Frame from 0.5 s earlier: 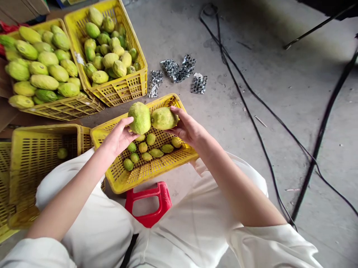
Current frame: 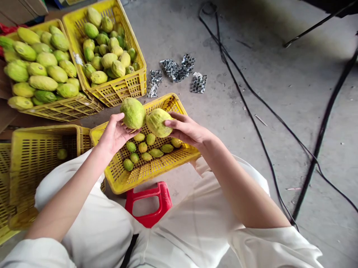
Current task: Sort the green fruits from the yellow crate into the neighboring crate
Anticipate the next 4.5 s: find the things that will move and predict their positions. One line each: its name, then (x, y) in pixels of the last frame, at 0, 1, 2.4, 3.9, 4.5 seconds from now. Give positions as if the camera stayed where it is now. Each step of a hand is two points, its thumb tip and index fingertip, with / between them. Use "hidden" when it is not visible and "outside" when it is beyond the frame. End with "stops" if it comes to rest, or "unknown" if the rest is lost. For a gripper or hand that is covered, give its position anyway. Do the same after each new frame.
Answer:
round green lemon: (133, 113) (139, 117) (141, 122) stops
ridged yellow-green lemon: (159, 123) (162, 116) (163, 116) (162, 119) (161, 119)
left hand: (126, 111)/(127, 112) (138, 116)/(137, 111) (141, 123)/(136, 120) (136, 119)/(136, 118) (139, 120)/(138, 119)
right hand: (161, 120)/(159, 116) (163, 114)/(162, 111) (166, 105)/(164, 110) (163, 112)/(165, 114) (165, 112)/(160, 116)

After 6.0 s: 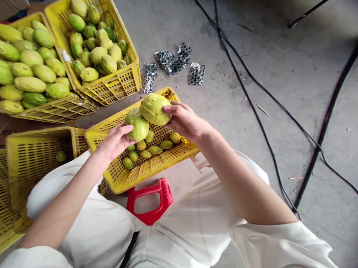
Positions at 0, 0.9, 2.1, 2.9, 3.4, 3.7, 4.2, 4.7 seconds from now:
round green lemon: (137, 124) (131, 122) (127, 120) (126, 122) (128, 122) (128, 122) (125, 127) (104, 126)
ridged yellow-green lemon: (156, 109) (160, 111) (155, 114) (154, 118) (153, 119) (153, 118) (155, 120) (121, 91)
left hand: (135, 126)/(136, 118) (127, 120)/(125, 118) (119, 110)/(125, 115) (122, 114)/(123, 116) (121, 115)/(122, 117) (123, 115)/(123, 118) (124, 120)/(121, 122) (100, 118)/(99, 123)
right hand: (158, 105)/(158, 106) (159, 108)/(160, 104) (151, 110)/(153, 108) (150, 119)/(154, 111) (149, 120)/(153, 112) (151, 112)/(150, 114) (151, 118)/(152, 117) (116, 84)/(120, 89)

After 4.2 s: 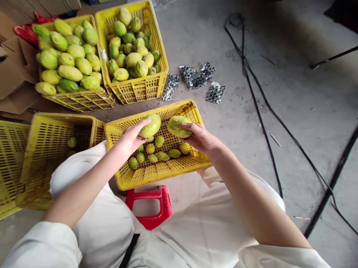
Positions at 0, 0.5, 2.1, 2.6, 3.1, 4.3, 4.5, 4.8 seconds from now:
round green lemon: (150, 126) (132, 121) outside hidden hidden hidden hidden hidden
ridged yellow-green lemon: (179, 126) (151, 93) hidden hidden hidden hidden hidden hidden
long pointed green lemon: (162, 156) (162, 156) (162, 156) (162, 156) (162, 156) (162, 156) (152, 149) (137, 148)
left hand: (151, 119)/(146, 121) (131, 113)/(128, 117) outside/(7, 134) (43, 185)/(41, 188) (79, 154)/(68, 121) (160, 156)/(158, 157) (156, 148)/(154, 149) (139, 142)/(136, 144)
right hand: (177, 123)/(176, 122) (149, 86)/(150, 91) (155, 172)/(159, 163) (155, 173)/(158, 162) (155, 166)/(158, 163) (159, 159)/(160, 152) unknown

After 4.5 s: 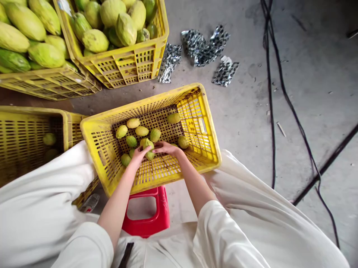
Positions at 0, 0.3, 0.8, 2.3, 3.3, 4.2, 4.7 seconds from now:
long pointed green lemon: (147, 144) (129, 146) (130, 159) (137, 123) (145, 119) (165, 143) (165, 143)
pale yellow lemon: (150, 155) (146, 154) (155, 145) (185, 136) (213, 119) (226, 129) (221, 132)
left hand: (151, 146)/(149, 146) (130, 141)/(127, 142) (125, 153)/(124, 154) (151, 155)/(125, 123) (145, 136)/(131, 124) (174, 197)/(161, 141) (173, 196)/(160, 138)

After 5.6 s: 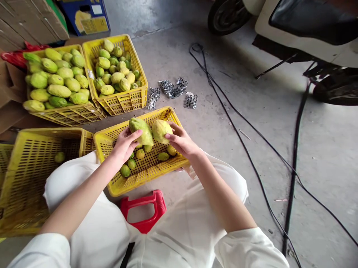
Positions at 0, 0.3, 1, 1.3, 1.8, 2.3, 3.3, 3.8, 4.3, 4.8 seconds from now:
long pointed green lemon: (142, 132) (141, 131) (146, 130) (142, 128) (141, 125) (138, 127) (140, 132) (141, 133) (141, 134) (129, 132)
left hand: (143, 129)/(137, 125) (140, 127)/(137, 127) (145, 134)/(142, 131) (141, 131)/(138, 124) (139, 127)/(136, 126) (136, 125)/(132, 126) (137, 128)/(138, 128) (142, 129)/(137, 130) (141, 130)/(135, 131) (129, 126)/(124, 131)
right hand: (164, 134)/(163, 126) (163, 133)/(161, 124) (168, 123)/(167, 122) (167, 125)/(166, 123) (165, 124)/(167, 125) (166, 122)/(166, 122) (162, 124)/(163, 121) (163, 128)/(163, 122) (165, 125)/(166, 122) (157, 131)/(157, 132)

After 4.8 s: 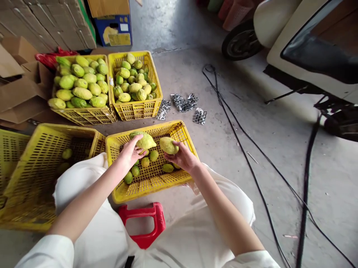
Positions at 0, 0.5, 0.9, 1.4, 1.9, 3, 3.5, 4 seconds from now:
long pointed green lemon: (144, 140) (134, 140) (135, 147) (23, 167) hidden hidden hidden hidden
pale yellow lemon: (169, 145) (137, 74) hidden hidden hidden hidden hidden hidden
left hand: (145, 135)/(139, 138) (136, 133)/(129, 138) (138, 137)/(130, 143) (19, 164)/(19, 168) (15, 200)/(11, 206) unknown
right hand: (171, 143)/(170, 143) (152, 84)/(153, 89) (180, 177)/(183, 175) (154, 211)/(156, 203) (162, 215)/(165, 208) (162, 162)/(162, 159) (151, 161)/(149, 161) (154, 156)/(161, 155)

